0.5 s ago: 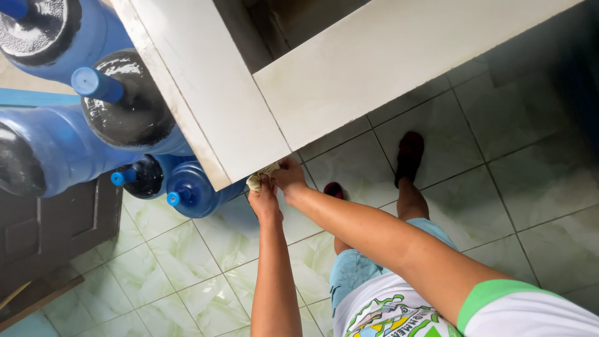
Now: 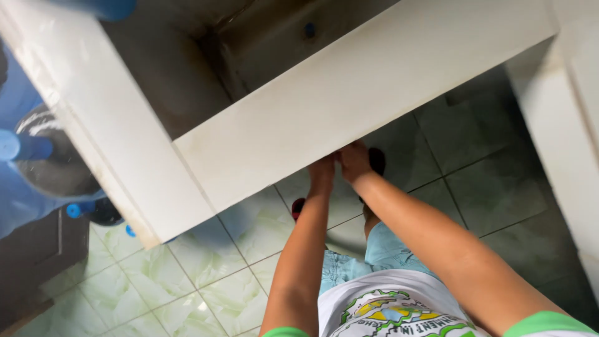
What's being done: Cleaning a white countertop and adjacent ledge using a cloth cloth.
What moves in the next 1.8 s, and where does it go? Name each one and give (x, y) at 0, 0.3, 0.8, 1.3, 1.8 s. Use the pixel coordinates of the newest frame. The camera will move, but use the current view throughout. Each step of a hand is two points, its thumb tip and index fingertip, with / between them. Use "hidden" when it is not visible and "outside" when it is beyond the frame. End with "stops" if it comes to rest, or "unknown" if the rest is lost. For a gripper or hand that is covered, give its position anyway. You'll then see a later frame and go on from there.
crumpled beige cloth: (353, 141) (437, 80) (357, 135) (340, 144) (483, 73)
left hand: (330, 147)/(325, 143) (421, 88)/(412, 86) (349, 142)/(351, 145) (339, 151)/(338, 150) (478, 78)/(471, 78)
right hand: (337, 144)/(337, 137) (435, 85)/(440, 74) (365, 145)/(369, 125) (352, 150)/(352, 139) (495, 80)/(503, 61)

